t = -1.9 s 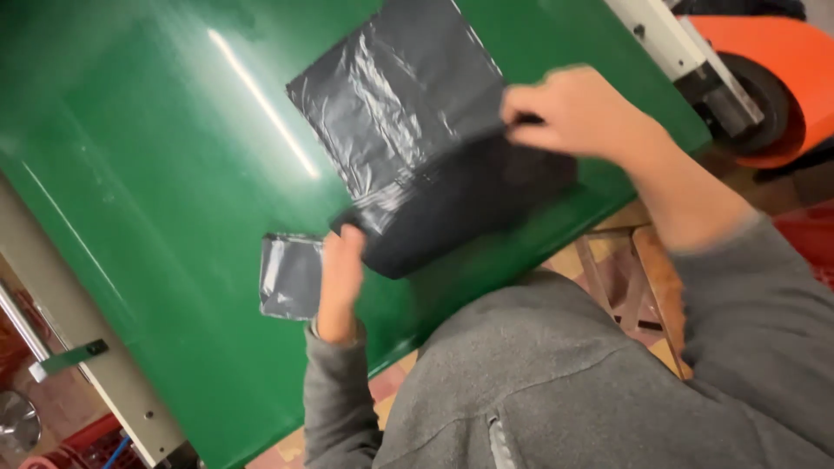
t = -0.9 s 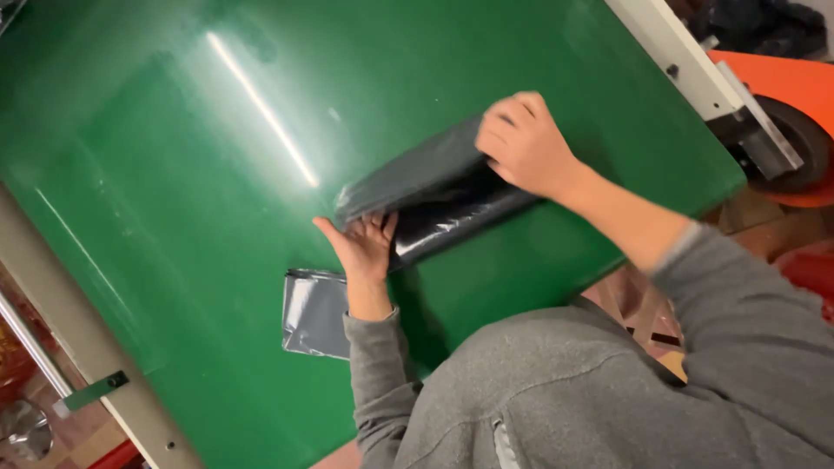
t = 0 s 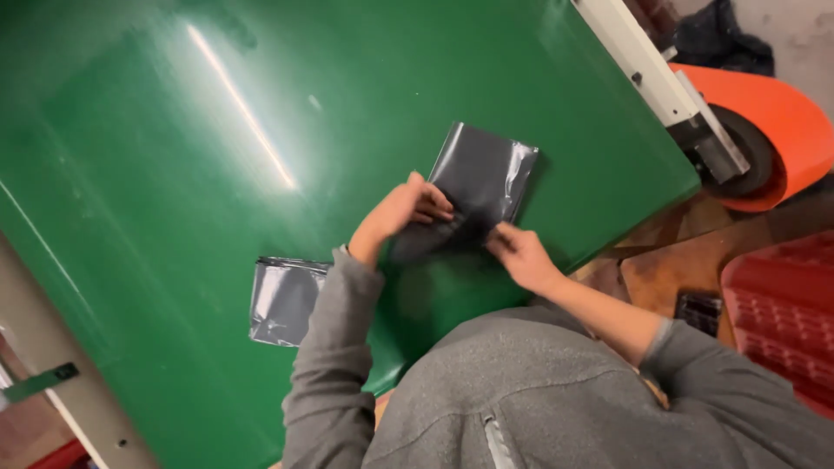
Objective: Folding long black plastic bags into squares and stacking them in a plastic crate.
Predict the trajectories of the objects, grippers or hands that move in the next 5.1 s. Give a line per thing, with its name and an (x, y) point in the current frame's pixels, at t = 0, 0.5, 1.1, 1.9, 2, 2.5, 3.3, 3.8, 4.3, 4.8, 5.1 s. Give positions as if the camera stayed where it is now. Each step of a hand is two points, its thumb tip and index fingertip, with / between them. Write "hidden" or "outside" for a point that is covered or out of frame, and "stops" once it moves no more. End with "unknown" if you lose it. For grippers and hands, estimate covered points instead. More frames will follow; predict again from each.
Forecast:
black plastic bag: (287, 301) (287, 301) (311, 305) outside outside outside hidden hidden hidden hidden hidden
black plastic bag: (472, 195) (501, 179) (306, 280) outside outside outside outside outside outside stops
left hand: (425, 186)/(437, 210) (447, 181)/(430, 178) (270, 291)/(248, 294) outside outside outside outside outside (291, 467)/(248, 466) (334, 441)/(291, 425) (316, 414)/(268, 394)
right hand: (491, 243)/(483, 233) (524, 198)/(527, 182) (328, 284)/(321, 250) outside outside outside outside (269, 431)/(268, 433) (385, 359)/(376, 349) (367, 427)/(338, 409) (343, 383)/(315, 358)

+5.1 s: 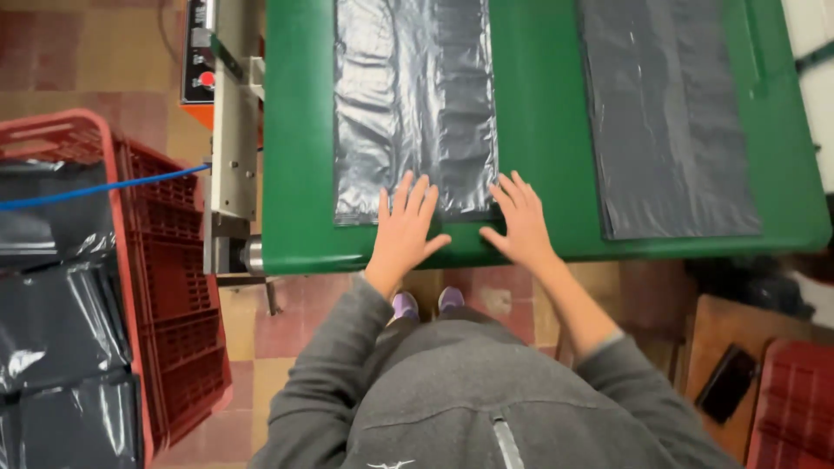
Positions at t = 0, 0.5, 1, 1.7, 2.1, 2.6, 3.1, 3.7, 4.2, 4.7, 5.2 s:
black plastic bag: (414, 104) (413, 100) (460, 126) (456, 113) (454, 151) (441, 178) (460, 180) (479, 197) (515, 179) (517, 167) (517, 167)
black plastic bag: (667, 111) (667, 111) (667, 111) (667, 111) (667, 111) (667, 111) (667, 111) (667, 111) (667, 111) outside outside
left hand: (446, 240)/(433, 189) (440, 212)/(436, 200) (381, 162)/(379, 156) (410, 74)/(419, 86) (364, 127)/(369, 121) (379, 199)/(384, 168) (403, 216)/(402, 217) (481, 161)/(475, 193) (494, 154)/(480, 151) (636, 222)/(645, 207) (610, 91)/(601, 95)
right hand: (483, 230)/(494, 185) (471, 202)/(473, 177) (528, 174)/(530, 162) (493, 68)/(495, 54) (504, 176)/(498, 164) (469, 229)/(464, 224) (438, 226)/(435, 194) (461, 244)/(454, 227) (542, 242)/(537, 232) (689, 232)/(704, 190) (744, 94)/(747, 85)

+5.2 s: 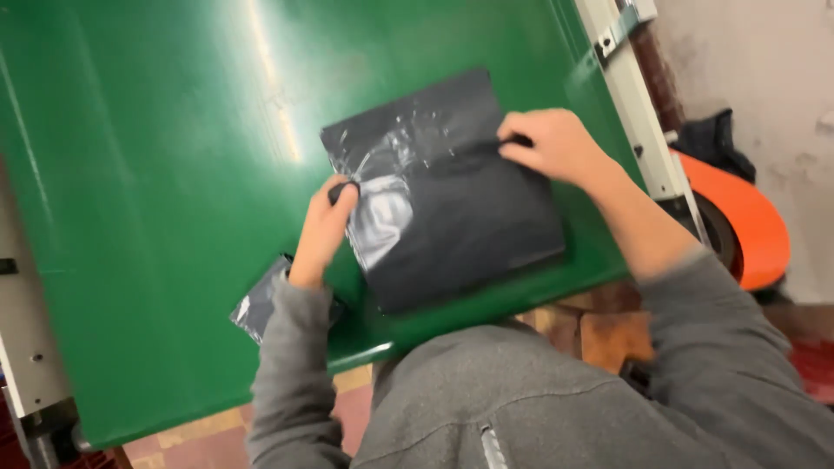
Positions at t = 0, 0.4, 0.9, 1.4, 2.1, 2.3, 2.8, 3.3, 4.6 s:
black plastic bag: (265, 302) (265, 302) (265, 302) (265, 302) (265, 302) (265, 302) (326, 331) (330, 306) outside
black plastic bag: (443, 195) (446, 195) (442, 198) (452, 217) (506, 216) (518, 212) (356, 254) (360, 246) outside
left hand: (356, 190)/(357, 191) (340, 136)/(326, 135) (321, 183)/(368, 174) (403, 288)/(393, 260) (463, 198)/(460, 224) (482, 219)/(458, 204) (298, 288)/(274, 279) (308, 273)/(283, 260) outside
right hand: (504, 151)/(507, 137) (443, 103)/(447, 72) (459, 141)/(455, 125) (497, 252)/(488, 240) (523, 256)/(519, 246) (532, 244)/(535, 246) (368, 288)/(361, 260) (340, 296)/(336, 262) outside

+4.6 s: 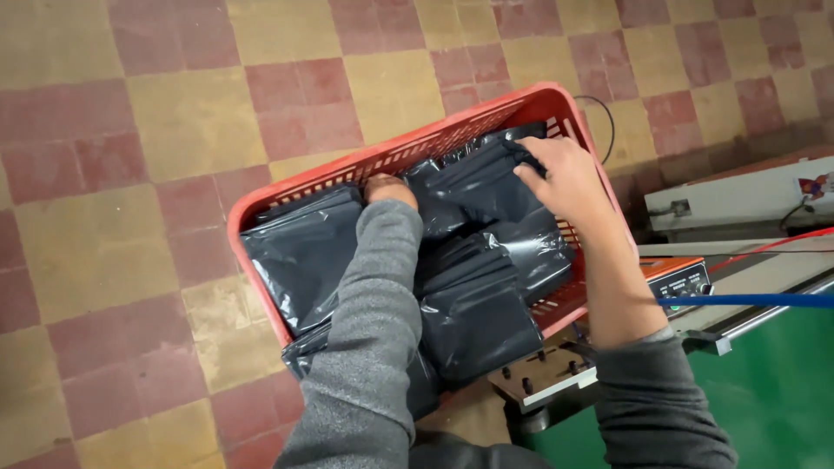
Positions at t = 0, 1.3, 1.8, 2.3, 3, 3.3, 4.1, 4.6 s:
black plastic bag: (469, 195) (460, 191) (420, 214) hidden hidden hidden hidden hidden
black plastic bag: (480, 180) (470, 169) (422, 207) hidden hidden hidden hidden hidden
left hand: (398, 176)/(392, 175) (424, 101)/(440, 105) (382, 182)/(367, 139) outside outside outside (724, 456)/(717, 437) (694, 433)/(689, 468)
right hand: (520, 170)/(521, 141) (498, 165)/(490, 146) (442, 199)/(435, 180) outside outside outside outside outside

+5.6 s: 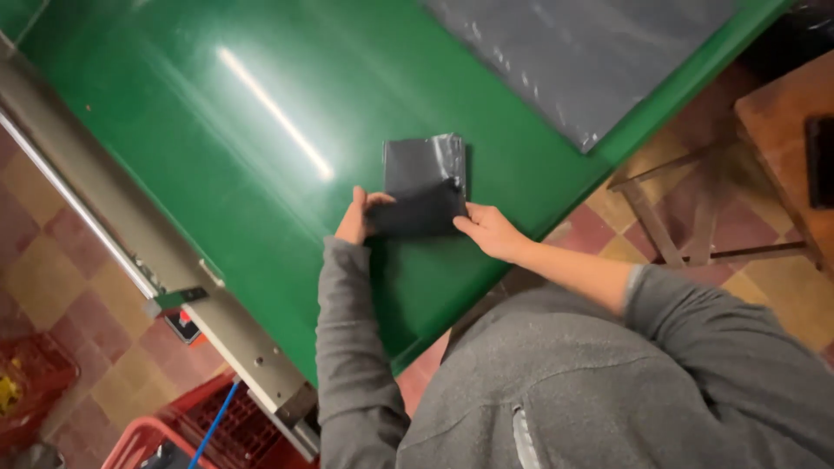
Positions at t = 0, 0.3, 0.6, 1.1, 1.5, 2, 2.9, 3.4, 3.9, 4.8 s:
black plastic bag: (586, 46) (586, 46) (586, 46) outside outside (506, 21) (539, 13) (586, 17) (594, 17) (427, 174)
left hand: (375, 196)/(395, 212) (390, 187)/(381, 198) (500, 176)/(477, 149) (582, 121)/(578, 108) (495, 58)/(492, 67) (395, 21)/(376, 32) (503, 71)/(469, 61) (575, 38)/(572, 62) outside/(536, 2) (407, 167)/(378, 174)
right hand: (455, 224)/(443, 216) (459, 187)/(458, 193) (572, 176)/(560, 138) (653, 82)/(640, 41) outside outside outside (604, 80)/(590, 68) (631, 27)/(630, 31) (459, 170)/(450, 144)

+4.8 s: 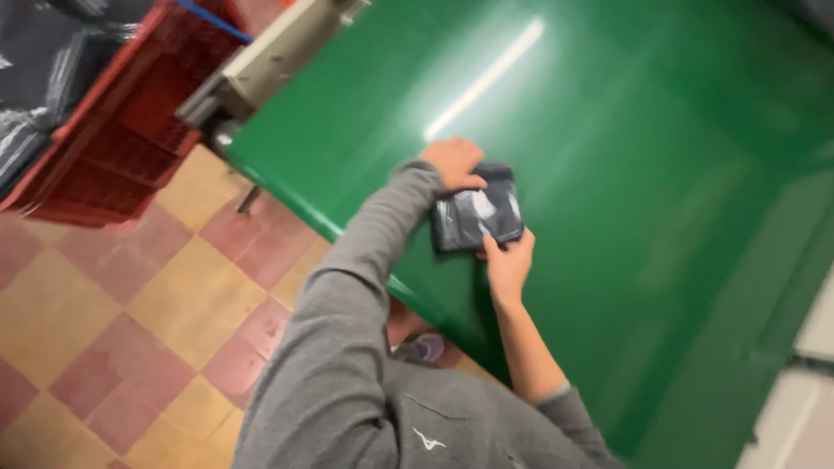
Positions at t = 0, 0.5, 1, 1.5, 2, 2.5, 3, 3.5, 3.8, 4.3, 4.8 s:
black plastic bag: (472, 216) (387, 180) outside (72, 41) hidden hidden hidden hidden hidden hidden hidden
black plastic bag: (478, 207) (397, 167) outside (66, 37) hidden hidden hidden hidden hidden hidden hidden
black plastic bag: hidden hidden hidden hidden outside outside outside (421, 58) (446, 35) (507, 92) (531, 76)
left hand: (484, 186)/(473, 161) (376, 151)/(371, 131) outside outside outside (367, 66)/(355, 53) (386, 222)/(402, 192) (406, 197)/(408, 186) (335, 182)/(346, 171) (459, 45)/(457, 45) (486, 90)/(489, 65)
right hand: (486, 235)/(508, 224) (413, 155)/(431, 127) outside outside (156, 169)/(159, 174) (236, 360)/(245, 350) (412, 247)/(439, 216) (422, 218)/(444, 194) (445, 260)/(441, 243) (559, 133)/(566, 133) (547, 117)/(558, 107)

